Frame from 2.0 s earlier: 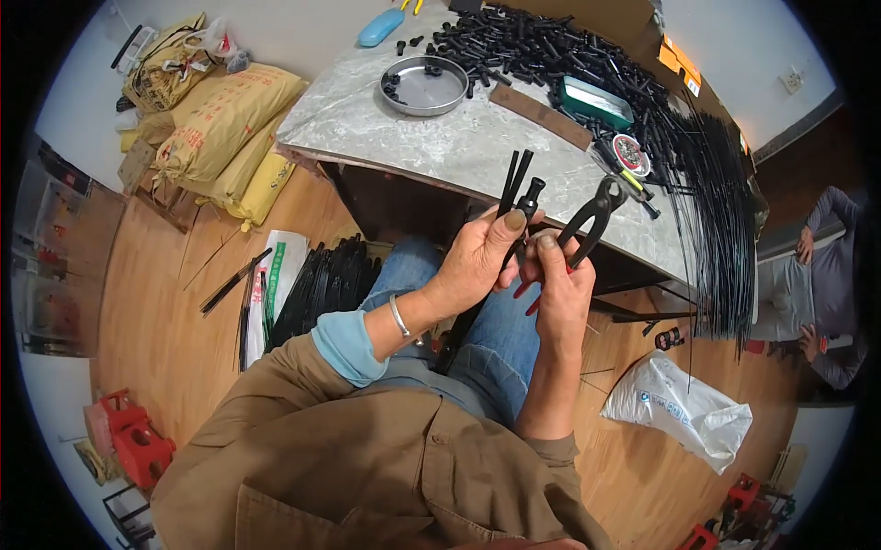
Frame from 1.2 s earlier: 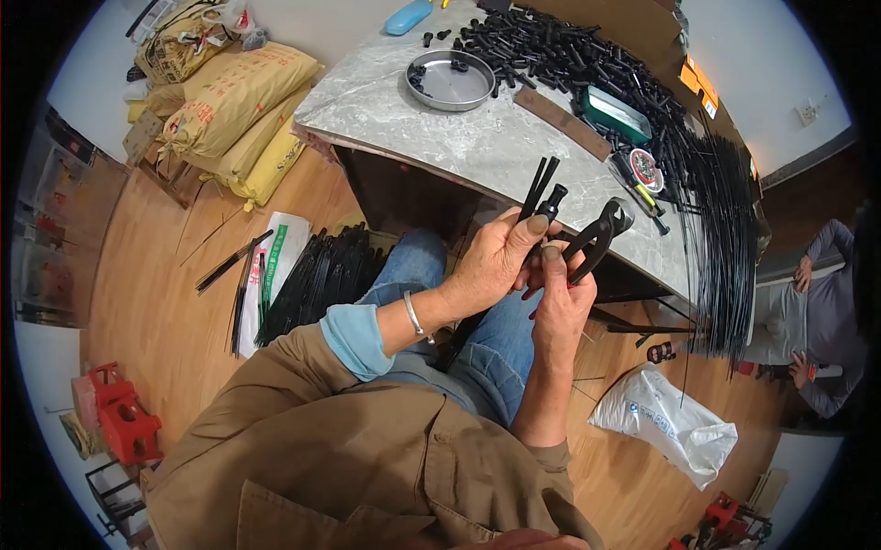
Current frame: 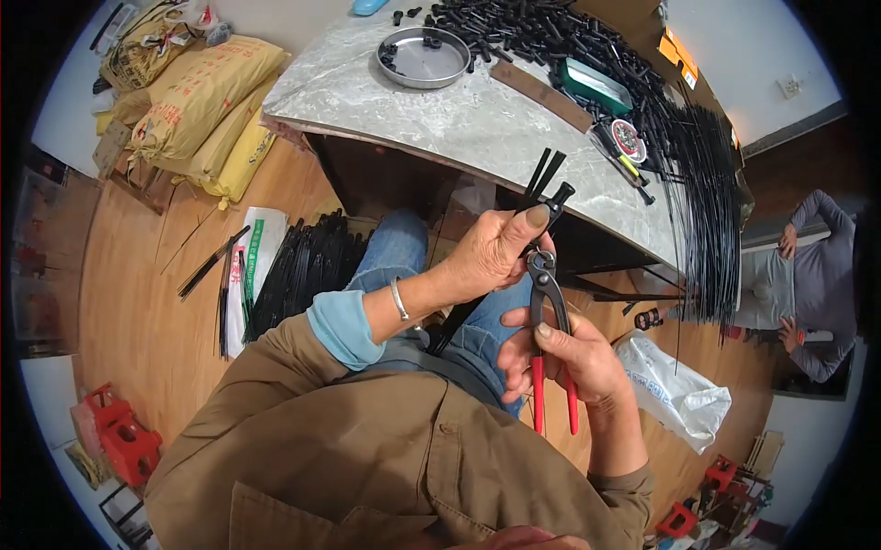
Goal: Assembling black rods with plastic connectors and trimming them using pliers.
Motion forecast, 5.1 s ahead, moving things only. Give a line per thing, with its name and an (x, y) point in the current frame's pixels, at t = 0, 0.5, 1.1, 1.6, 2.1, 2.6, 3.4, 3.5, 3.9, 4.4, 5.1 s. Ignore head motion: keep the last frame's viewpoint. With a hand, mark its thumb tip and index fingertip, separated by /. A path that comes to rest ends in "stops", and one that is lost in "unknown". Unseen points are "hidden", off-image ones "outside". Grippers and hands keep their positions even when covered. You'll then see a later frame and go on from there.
bundle of black rods: (482, 289) (480, 282) (477, 283) (484, 267) (471, 97) (409, 134) (463, 285) (474, 282) (459, 294) (460, 294) (464, 266)
red-handled pliers: (549, 327) (556, 312) (566, 309) (552, 264) (566, 165) stops
left hand: (540, 210)/(542, 262) (530, 202)/(533, 246) (531, 200)/(532, 248) (532, 188)/(534, 234) (525, 114)/(497, 125) outside (567, 303)/(564, 267) (556, 280)/(554, 253) (518, 243)/(513, 231) (520, 234)/(490, 250) (497, 140)/(496, 144)
right hand: (542, 326)/(508, 322) (528, 308)/(535, 327) (544, 309)/(542, 322) (535, 280)/(552, 280) (531, 154)/(563, 153) (469, 280)/(466, 264) (489, 270)/(498, 255) (480, 264)/(491, 253) (494, 251)/(497, 249) (493, 265)/(493, 260) (498, 228)/(495, 229)

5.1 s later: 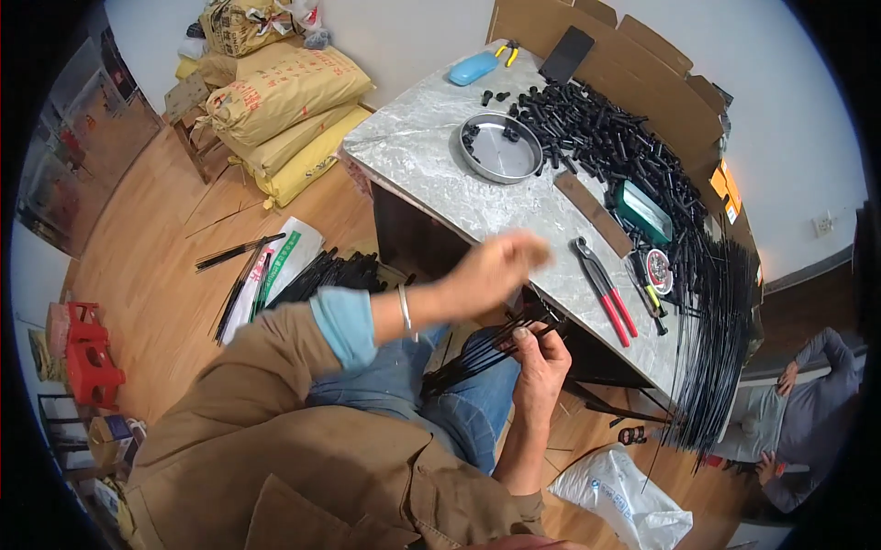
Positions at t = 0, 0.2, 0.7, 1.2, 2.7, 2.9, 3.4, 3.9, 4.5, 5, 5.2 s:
bundle of black rods: (482, 355) (488, 343) (498, 338) (506, 343) (514, 353) (516, 355) (521, 358) (525, 367) stops
round black plastic connector: hidden hidden (517, 140) (560, 285) (569, 300) (573, 303) (579, 306) (581, 319) (577, 325) (573, 308) (572, 312)
left hand: (547, 255)/(545, 256) (514, 132)/(521, 126) (509, 133)/(509, 130) (566, 273)/(569, 279) (578, 289)/(574, 292) (585, 293)/(577, 296) (583, 317)/(585, 306) (580, 326)/(584, 312) (577, 327)/(582, 331) (572, 319)/(572, 301) (569, 325)/(573, 307)
right hand: (523, 331)/(520, 330) (525, 322)/(522, 324) (529, 317)/(525, 320) (538, 313)/(530, 319) (543, 321)/(534, 326) (546, 322)/(537, 329) (559, 323)/(544, 328) (556, 328)/(544, 334) (551, 334)/(543, 347) (543, 321)/(539, 336) (552, 328)/(544, 334)

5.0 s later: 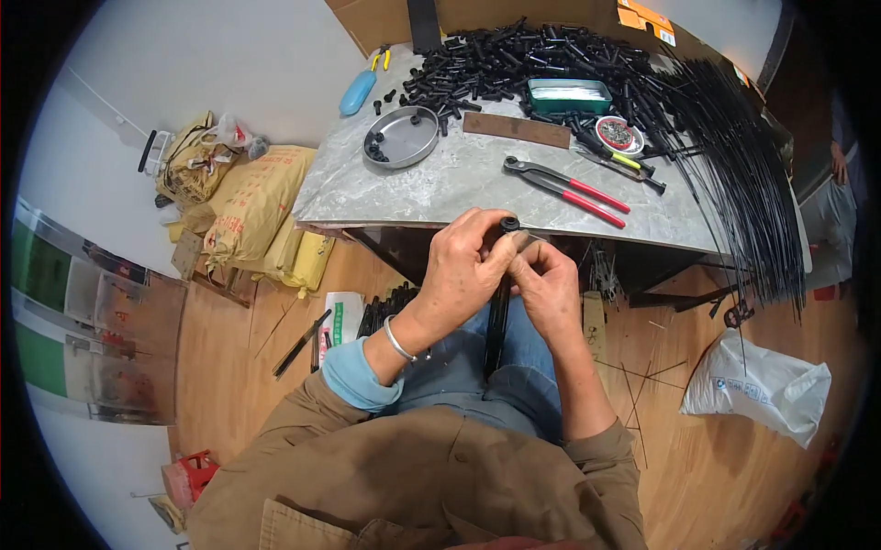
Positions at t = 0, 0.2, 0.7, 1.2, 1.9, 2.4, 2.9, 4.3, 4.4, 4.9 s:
bundle of black rods: (498, 311) (499, 309) (494, 314) (494, 318) (467, 314) (448, 331) (450, 332) (457, 339) stops
red-handled pliers: (566, 188) (566, 188) (566, 188) (566, 188) (566, 188) (566, 188) (561, 188) (541, 332) (547, 310) (546, 305)
round black plastic connector: (509, 224) (502, 229) (498, 235) (504, 241) (477, 235) (472, 247) hidden hidden hidden hidden
left hand: (513, 235)/(507, 219) (503, 242)/(505, 224) (503, 250)/(508, 240) (515, 251)/(517, 251) (467, 223)/(495, 257) (450, 215)/(485, 262) (450, 228)/(491, 269) (472, 227)/(511, 266) (475, 232)/(510, 272) (451, 239)/(494, 280)
right hand: (503, 254)/(514, 269) (511, 255)/(514, 265) (505, 270)/(510, 282) (508, 275)/(511, 288) (526, 248)/(530, 245) (509, 234)/(516, 248) (565, 189)/(576, 198) (520, 356)/(530, 344) (541, 357)/(550, 330) (546, 338)/(552, 311)

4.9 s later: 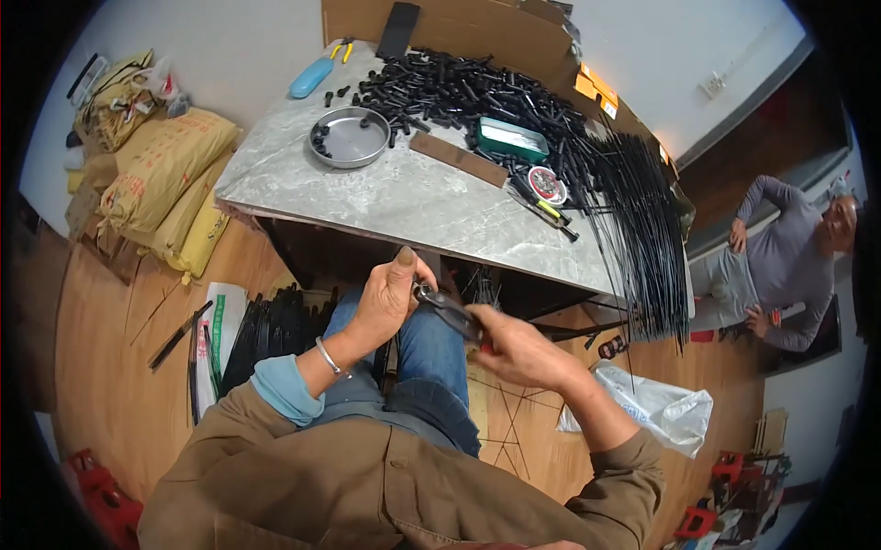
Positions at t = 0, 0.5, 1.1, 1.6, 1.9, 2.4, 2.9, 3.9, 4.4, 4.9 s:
bundle of black rods: (388, 351) (372, 353) (376, 352) (377, 353) (384, 345) (385, 332) (382, 319) (381, 335) (379, 334) (377, 342)
red-handled pliers: (465, 323) (481, 316) (475, 344) (470, 348) (481, 325) (556, 180) (548, 175) (560, 184) (571, 186) (479, 255)
left hand: (406, 253)/(427, 296) (409, 253)/(440, 293) (421, 256)/(443, 311) (425, 258)/(439, 318) (414, 253)/(443, 299) (411, 240)/(446, 286) (413, 232)/(444, 281) (420, 249)/(452, 297) (415, 244)/(448, 292) (412, 248)/(446, 246)
right hand: (471, 353)/(475, 329) (488, 333)/(488, 305) (468, 355)/(460, 372) (458, 356)/(468, 385) (468, 336)/(486, 342) (551, 182)/(560, 181) (543, 180)/(552, 177) (550, 187)/(559, 188) (551, 175)/(556, 188) (454, 248)/(450, 271)

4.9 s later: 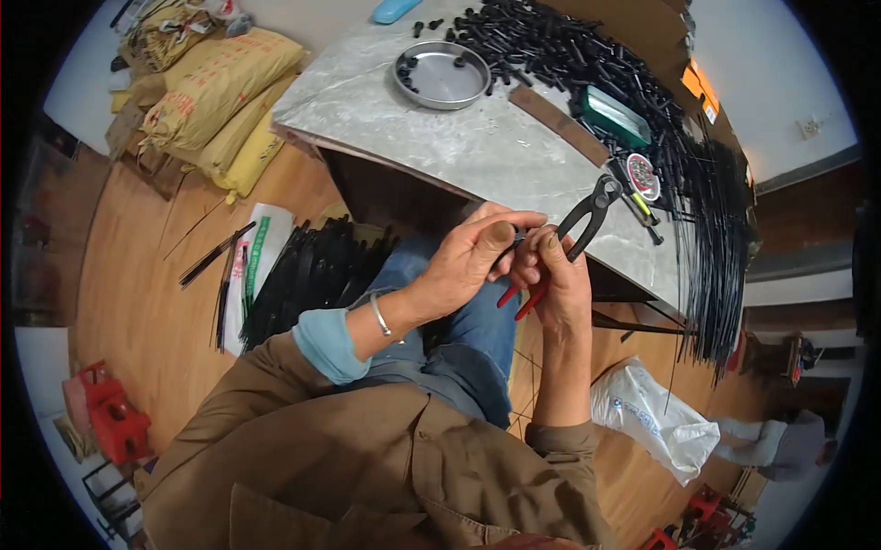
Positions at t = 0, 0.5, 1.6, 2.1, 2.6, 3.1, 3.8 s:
bundle of black rods: (443, 322) (430, 337) (422, 328) (419, 331) (424, 334) (423, 335) (379, 142)
red-handled pliers: (570, 242) (555, 246) (539, 291) (528, 332) (533, 325) (543, 335) (577, 211)
round black plastic connector: (519, 236) (509, 247) (478, 239) (489, 251) hidden hidden hidden
left hand: (509, 226)/(538, 225) (499, 231)/(530, 226) (470, 197)/(499, 250) (487, 211)/(504, 268) (498, 223)/(496, 274) (502, 223)/(503, 279) outside
right hand: (550, 232)/(536, 255) (528, 234)/(517, 248) (514, 301)/(500, 262) (513, 342)/(491, 329) (513, 329)/(524, 349) (524, 343)/(525, 356) (549, 213)/(579, 214)

